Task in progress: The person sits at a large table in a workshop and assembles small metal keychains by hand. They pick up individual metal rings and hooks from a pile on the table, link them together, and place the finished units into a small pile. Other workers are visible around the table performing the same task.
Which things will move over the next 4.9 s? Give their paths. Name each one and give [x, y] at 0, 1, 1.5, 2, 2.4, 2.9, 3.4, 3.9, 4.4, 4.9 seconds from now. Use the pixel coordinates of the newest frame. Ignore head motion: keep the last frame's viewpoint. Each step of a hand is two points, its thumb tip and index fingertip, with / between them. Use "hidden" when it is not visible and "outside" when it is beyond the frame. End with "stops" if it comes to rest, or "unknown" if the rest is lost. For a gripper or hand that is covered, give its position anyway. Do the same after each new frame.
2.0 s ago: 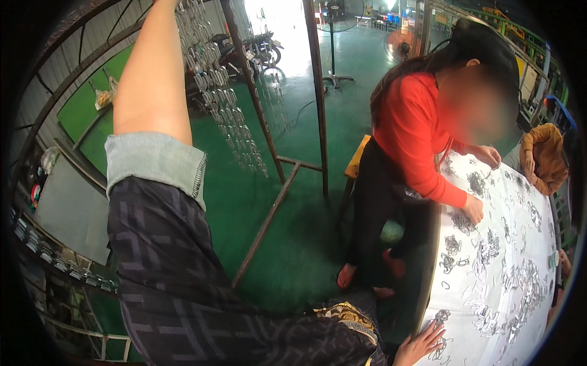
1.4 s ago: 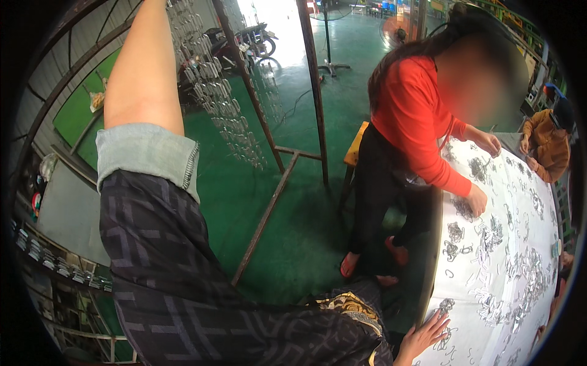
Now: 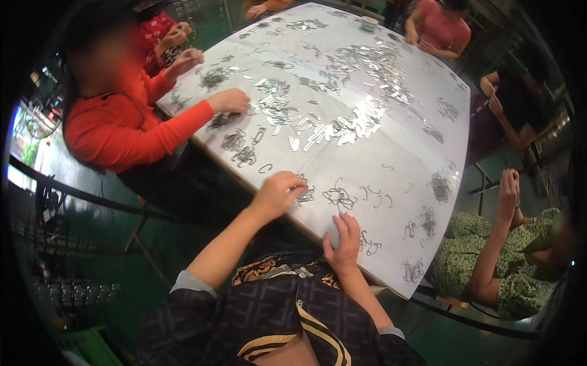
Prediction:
flat silver metal plate: hidden hidden hidden hidden hidden [339, 165] [324, 194] [308, 194] hidden hidden
flat silver metal plate: hidden hidden hidden hidden hidden hidden hidden hidden [331, 158] [346, 168]
left hand: [299, 189]/[300, 184] [343, 158]/[341, 156] [338, 150]/[338, 147] [319, 164]/[318, 161] [301, 188]/[298, 186] [304, 195]/[301, 194] [317, 195]/[316, 194] [306, 188]/[303, 187] [313, 191]/[311, 190] [340, 190]/[336, 187]
right hand: [327, 235]/[336, 217] [320, 238]/[330, 222] [318, 238]/[330, 220] [321, 235]/[332, 219] [344, 177]/[351, 171] [340, 172]/[343, 168] [323, 200]/[325, 196] [341, 164]/[346, 166] [330, 159]/[332, 157] [346, 171]/[347, 169]

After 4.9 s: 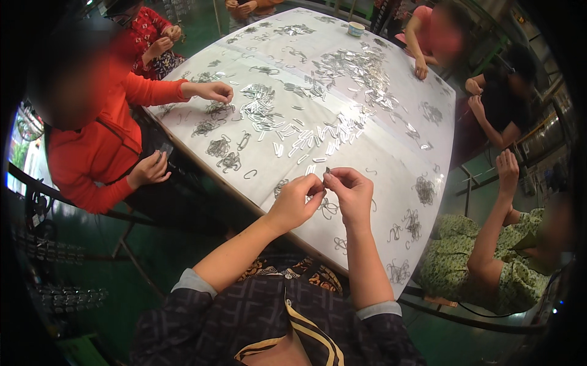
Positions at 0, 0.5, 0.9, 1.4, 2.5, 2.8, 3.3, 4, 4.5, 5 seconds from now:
flat silver metal plate: [327, 172] [369, 172] [372, 182] [337, 190] [293, 180] hidden hidden hidden hidden hidden
flat silver metal plate: hidden hidden hidden hidden hidden [325, 164] [337, 177] [380, 190] [315, 246] [294, 253]
curved wire hook: hidden hidden hidden [333, 184] [296, 174] [319, 178] [331, 184] hidden hidden hidden
left hand: [322, 194]/[318, 191] [317, 189]/[316, 188] [319, 188]/[320, 188] [331, 187]/[328, 186] [289, 174]/[289, 170] [313, 184]/[312, 180] [326, 192]/[323, 185] [294, 161]/[287, 146] [317, 191]/[319, 188] [316, 206]/[315, 206]
right hand: [327, 175]/[328, 173] [366, 175]/[370, 173] [369, 185]/[373, 182] [338, 192]/[341, 186] [317, 173]/[319, 172] [327, 166]/[326, 163] [338, 182]/[338, 177] [380, 195]/[383, 192] [321, 252]/[323, 247] [297, 258]/[299, 253]

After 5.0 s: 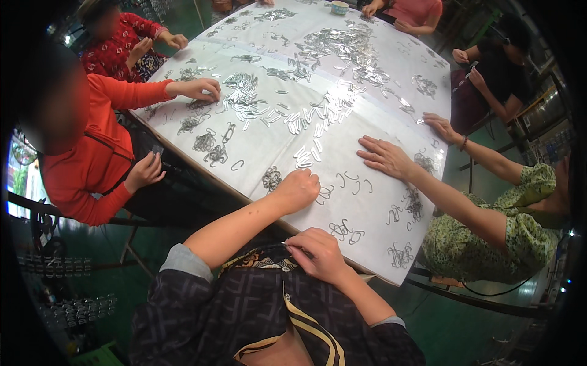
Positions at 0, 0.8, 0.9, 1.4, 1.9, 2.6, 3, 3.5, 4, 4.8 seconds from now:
flat silver metal plate: [285, 243] [277, 247] [277, 246] [279, 241] [280, 229] hidden hidden hidden hidden hidden
flat silver metal plate: hidden hidden hidden hidden hidden hidden [311, 157] [291, 212] [282, 231] [278, 231]
left hand: [309, 192]/[307, 191] [309, 173]/[309, 173] [312, 174]/[312, 174] [304, 175]/[302, 175] [271, 231]/[269, 229] [274, 236]/[274, 231] [270, 236]/[269, 233] [281, 234]/[279, 229] [275, 242]/[276, 236] [303, 179]/[303, 179]
right hand: [289, 249]/[290, 243] [284, 251]/[284, 247] [285, 251]/[283, 247] [285, 244]/[284, 241] [288, 233]/[289, 230] [313, 189]/[313, 184] [314, 165]/[315, 162] [294, 214]/[293, 212] [286, 234]/[286, 230] [283, 235]/[284, 232]

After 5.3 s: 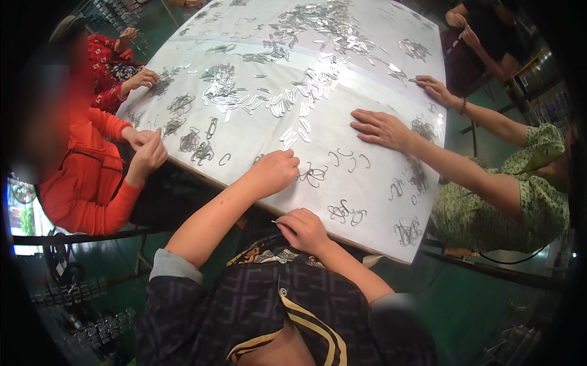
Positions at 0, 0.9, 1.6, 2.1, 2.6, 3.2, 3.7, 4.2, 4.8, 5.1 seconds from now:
left hand: [288, 174]/[286, 175] [267, 184]/[266, 180] [222, 171]/[220, 170] [219, 171]/[217, 171] [285, 189]/[283, 190] [211, 156]/[209, 156] [224, 157]/[222, 157] [324, 204]/[324, 202] [353, 223]/[352, 218] [362, 230]/[361, 225]

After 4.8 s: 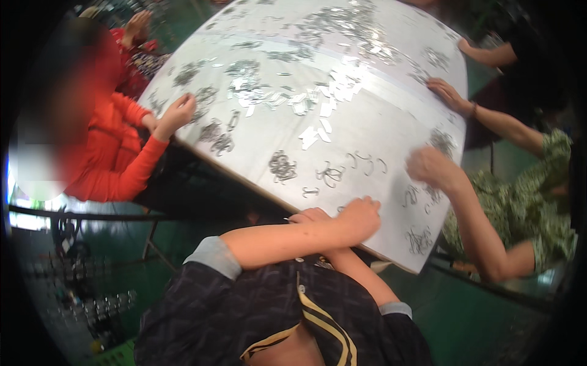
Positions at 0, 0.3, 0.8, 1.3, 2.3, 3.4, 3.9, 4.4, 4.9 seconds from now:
curved wire hook: hidden hidden hidden hidden hidden hidden [289, 192] [285, 206] [289, 214]
left hand: [365, 227]/[365, 222] [373, 235]/[372, 231] [374, 220]/[374, 216] [232, 149]/[228, 149] [318, 171]/[317, 170] [321, 163]/[321, 162] [286, 190]/[284, 190] [281, 212]/[278, 209] [284, 218]/[283, 214]
right hand: [293, 230]/[292, 222] [296, 224]/[295, 221] [297, 225]/[295, 220] [296, 223]/[296, 219] [294, 223]/[295, 220] [294, 223]/[295, 219] [298, 217]/[298, 214] [294, 217]/[295, 214] [319, 165]/[317, 157]

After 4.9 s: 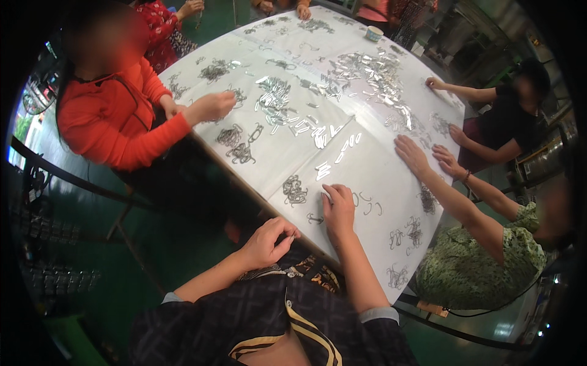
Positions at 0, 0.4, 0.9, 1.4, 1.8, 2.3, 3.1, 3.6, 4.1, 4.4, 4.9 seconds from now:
flat silver metal plate: hidden [318, 179] [300, 219] [300, 230] [299, 236] [301, 239] [302, 235] hidden hidden hidden hidden
flat silver metal plate: hidden hidden hidden hidden hidden hidden hidden [323, 170] [320, 177] [307, 212] [307, 233]
curved wire hook: hidden hidden hidden hidden hidden hidden [303, 225] [294, 220] [282, 216] [297, 224] hidden
left hand: [289, 239]/[289, 235] [286, 236]/[287, 233] [289, 237]/[290, 231] [291, 242]/[293, 235] [306, 216]/[308, 212] [324, 214]/[324, 212] [296, 231]/[295, 230] [287, 228]/[289, 225] [277, 224]/[278, 222] [292, 232]/[292, 229] [296, 242]/[297, 237]
right hand: [324, 197]/[324, 189] [321, 184]/[322, 180] [302, 221]/[302, 218] [302, 232]/[303, 227] [303, 239]/[304, 234] [302, 242]/[304, 236] [302, 239]/[311, 227] [327, 182]/[330, 171] [323, 182]/[324, 180] [308, 216]/[306, 213] [310, 236]/[311, 233]

